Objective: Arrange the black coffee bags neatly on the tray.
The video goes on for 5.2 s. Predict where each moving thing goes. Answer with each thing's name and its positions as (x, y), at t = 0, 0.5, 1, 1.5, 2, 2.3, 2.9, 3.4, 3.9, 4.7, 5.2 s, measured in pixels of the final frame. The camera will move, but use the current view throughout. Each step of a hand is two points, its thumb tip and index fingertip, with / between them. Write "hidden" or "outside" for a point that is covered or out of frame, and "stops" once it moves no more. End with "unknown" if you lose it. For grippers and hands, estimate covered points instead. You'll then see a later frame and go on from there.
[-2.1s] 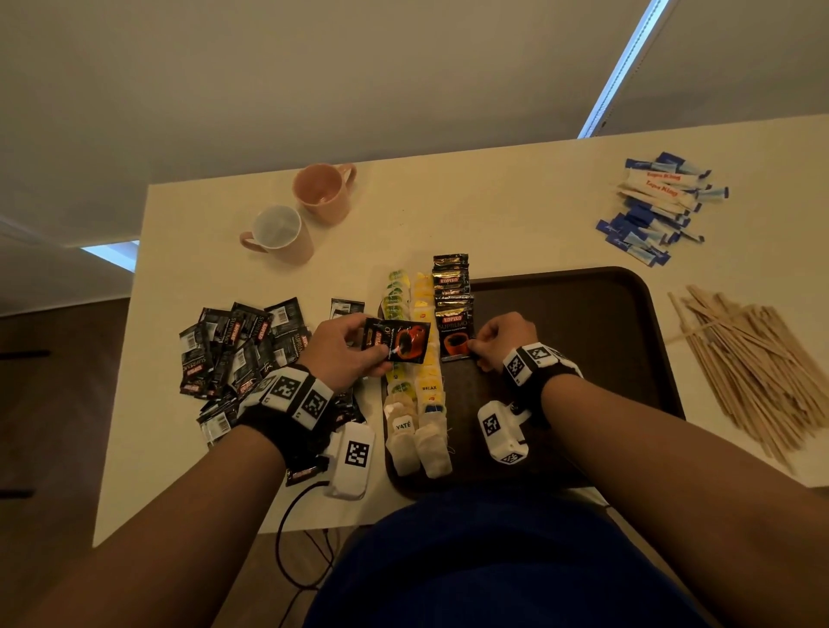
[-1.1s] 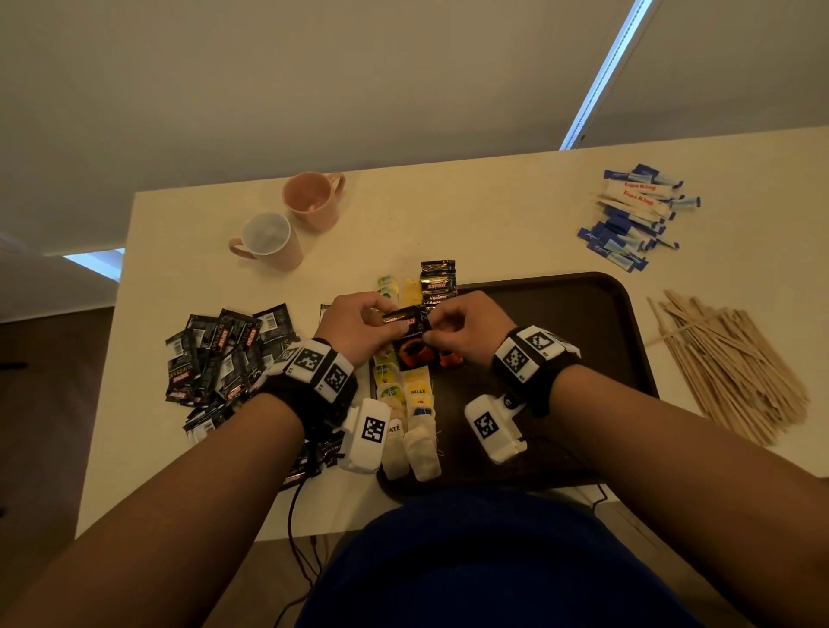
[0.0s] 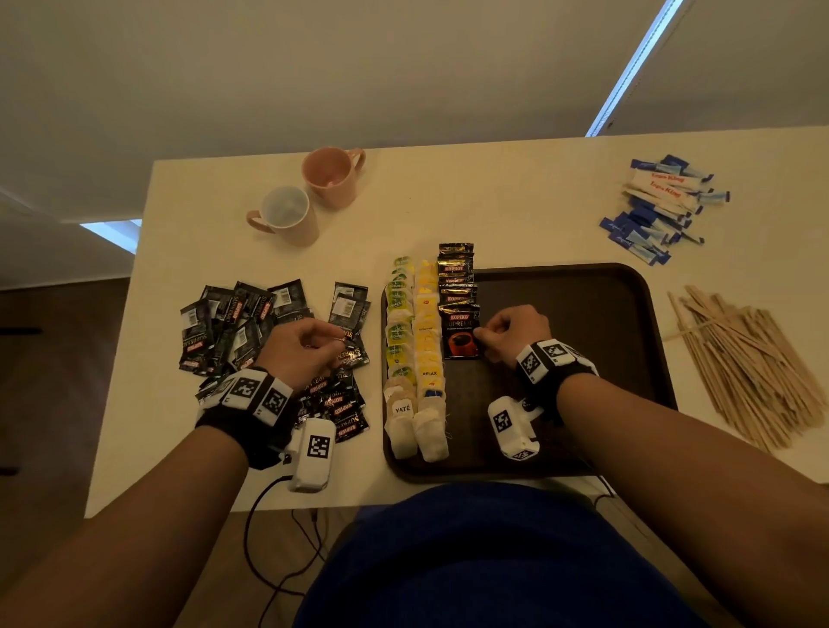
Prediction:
stack of black coffee bags: hidden hidden hidden hidden (278, 392) (262, 392) (262, 383) (278, 368) (274, 366) (257, 385) (249, 389)
left hand: (341, 345)/(344, 335) (285, 392)/(254, 383) (282, 378)/(280, 414) (300, 382)/(292, 398) (280, 394)/(277, 398) (267, 391)/(268, 392) (268, 364)/(269, 361) (289, 375)/(293, 362) (283, 346)/(296, 355) (273, 364)/(269, 350) (261, 369)/(258, 355)
right hand: (475, 328)/(484, 337) (342, 350)/(359, 359) (322, 363)/(339, 363) (328, 363)/(346, 361) (323, 353)/(342, 360) (296, 385)/(278, 343) (267, 447)/(246, 328) (276, 418)/(267, 328) (279, 408)/(263, 322) (302, 375)/(307, 317) (289, 359)/(273, 287)

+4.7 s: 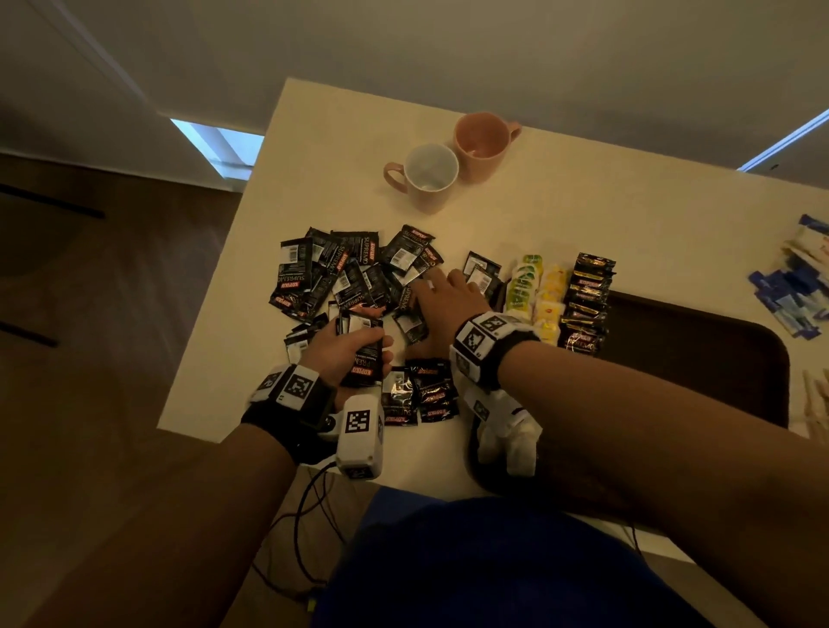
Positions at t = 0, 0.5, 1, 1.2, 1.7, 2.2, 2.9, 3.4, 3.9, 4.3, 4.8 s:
stack of black coffee bags: (361, 350) (353, 352) (353, 349) (351, 349) (347, 351) (352, 339) (378, 302) (363, 309) (374, 316) (395, 308) (428, 318)
black coffee bag: hidden hidden hidden hidden (398, 272) (411, 254) (418, 269) (395, 278) (421, 303) (421, 292) hidden
black coffee bag: hidden hidden hidden hidden hidden hidden hidden (468, 286) (501, 266) (457, 313) hidden
left hand: (383, 333)/(381, 317) (370, 334)/(369, 319) (372, 331)/(372, 314) (370, 332)/(370, 314) (365, 332)/(365, 315) (373, 316)/(371, 300) (412, 277)/(396, 259) (384, 284)/(368, 261) (405, 302)/(394, 279) (417, 286)/(420, 265) (460, 287)/(457, 273)
right hand: (404, 351)/(417, 291) (392, 329)/(386, 248) (405, 300)/(405, 254) (412, 307)/(407, 259) (412, 298)/(413, 251) (413, 284)/(425, 239) (408, 280)/(431, 260) (478, 272)/(466, 259) (508, 248)/(492, 237) (459, 298)/(454, 291) (443, 305)/(465, 279)

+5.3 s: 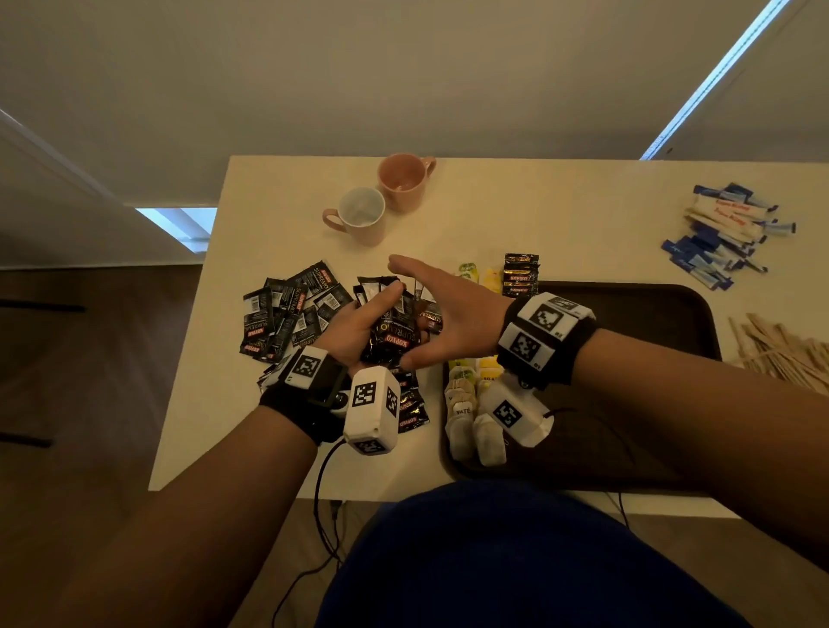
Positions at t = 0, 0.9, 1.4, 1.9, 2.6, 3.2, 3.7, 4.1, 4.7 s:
stack of black coffee bags: (391, 324) (452, 334) (504, 338) (505, 355) (469, 341) (475, 338) (481, 331) (479, 334) (466, 328)
black coffee bag: hidden hidden hidden (578, 358) (534, 349) (531, 356) (558, 362) stops
black coffee bag: hidden hidden hidden hidden hidden hidden hidden (511, 318) (547, 380)
left hand: (405, 281)/(413, 297) (470, 308)/(470, 313) (529, 308)/(500, 310) (533, 330)/(504, 343) (476, 319)/(463, 334) (490, 315)/(466, 325) (506, 304)/(482, 320) (489, 288)/(481, 318) (492, 307)/(464, 322)
right hand: (403, 360)/(396, 260) (443, 383)/(441, 292) (533, 369)/(522, 293) (576, 359)/(549, 339) (539, 350)/(544, 353) (533, 345)/(546, 348) (518, 346)/(503, 301) (525, 318)/(504, 302) (552, 369)/(558, 379)

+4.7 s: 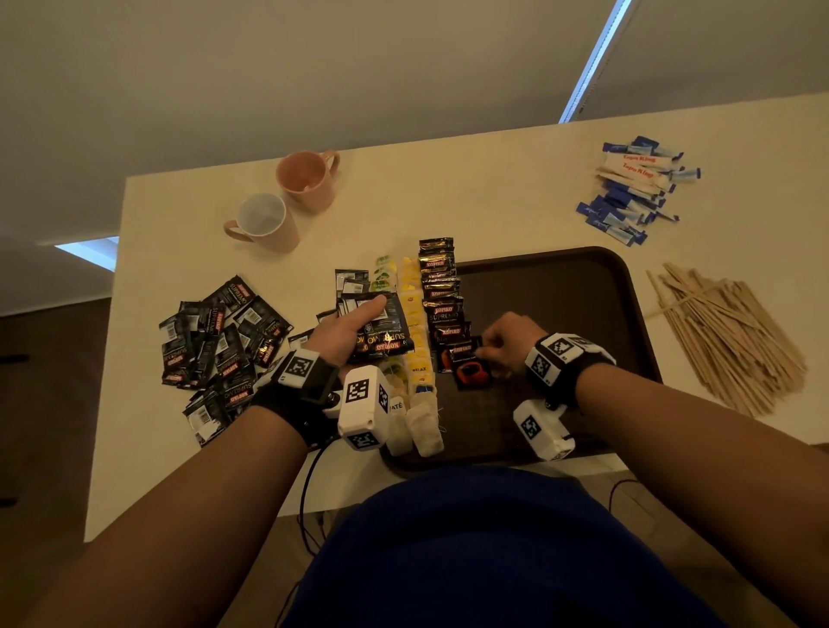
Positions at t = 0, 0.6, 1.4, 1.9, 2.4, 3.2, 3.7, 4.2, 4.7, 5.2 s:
stack of black coffee bags: (378, 325) (372, 325) (374, 328) (375, 330) (376, 331) (359, 339) stops
black coffee bag: (468, 364) (451, 343) (448, 356) (447, 345) (450, 363) stops
left hand: (391, 302)/(383, 318) (377, 300)/(375, 318) (378, 302)/(372, 319) (381, 302)/(368, 321) (381, 305)/(379, 323) (369, 312)/(383, 328) stops
right hand: (476, 351)/(485, 359) (464, 329)/(466, 335) (458, 358)/(469, 356) (455, 351)/(464, 352) (470, 323)/(481, 323) (455, 305)/(448, 303) (465, 361)/(477, 365) (454, 354)/(467, 357) (458, 348)/(465, 347) (458, 343)/(460, 324)

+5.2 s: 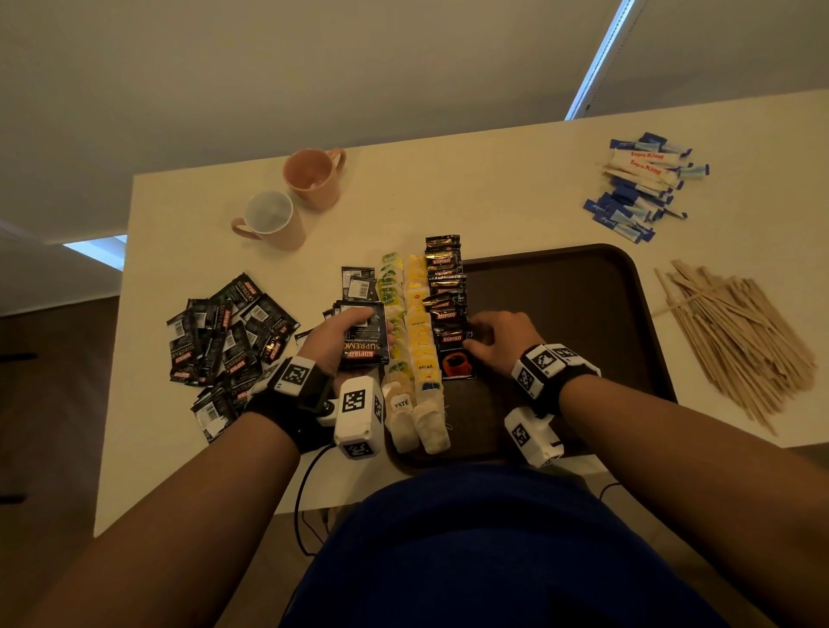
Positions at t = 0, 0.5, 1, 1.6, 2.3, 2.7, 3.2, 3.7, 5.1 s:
stack of black coffee bags: (361, 335) (364, 334) (384, 326) (362, 345) (360, 347) (362, 346) (378, 341) (381, 354) (371, 357)
black coffee bag: hidden hidden (400, 324) (468, 359) (458, 356) (457, 361) (456, 373) (456, 373) hidden
black coffee bag: hidden hidden hidden hidden hidden hidden hidden (402, 342) (460, 368)
left hand: (372, 311)/(392, 325) (367, 307)/(393, 319) (391, 302)/(392, 316) (364, 329)/(393, 330) (359, 330)/(390, 333) (360, 329)/(390, 332) (381, 320)/(381, 334) (393, 327)/(390, 344) (367, 345)/(393, 348)
right hand: (464, 340)/(467, 321) (470, 335)/(488, 342) (426, 332)/(397, 305) (480, 352)/(488, 362) (465, 350)/(480, 365) (464, 352)/(481, 368) (464, 331)/(470, 334) (426, 342)/(406, 329) (471, 369)/(482, 375)

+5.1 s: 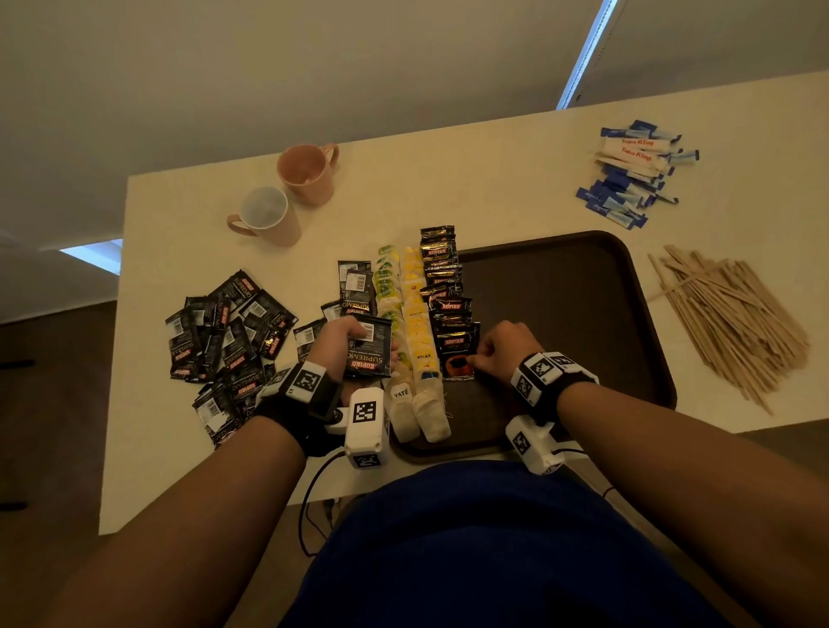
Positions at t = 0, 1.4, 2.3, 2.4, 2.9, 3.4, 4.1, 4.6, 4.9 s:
stack of black coffee bags: (369, 347) (390, 340) (381, 346) (381, 347) (378, 348) (378, 349) (376, 344) (372, 338) (382, 332)
black coffee bag: (459, 357) (463, 373) hidden hidden hidden hidden hidden hidden hidden
black coffee bag: hidden (408, 335) (470, 358) (469, 372) (463, 361) (461, 367) stops
left hand: (365, 335)/(391, 338) (402, 325)/(396, 327) (386, 319)/(402, 334) (387, 318)/(402, 334) (383, 321)/(399, 336) (383, 321)/(399, 339) (379, 314)/(395, 332) (372, 319)/(398, 331) (382, 320)/(389, 321)
right hand: (469, 358)/(480, 363) (432, 345)/(419, 321) (495, 354)/(491, 355) (491, 375)/(487, 375) (481, 362)/(485, 371) (476, 367)/(484, 375) (496, 330)/(478, 310) (486, 319)/(471, 281) (485, 308)/(470, 272)

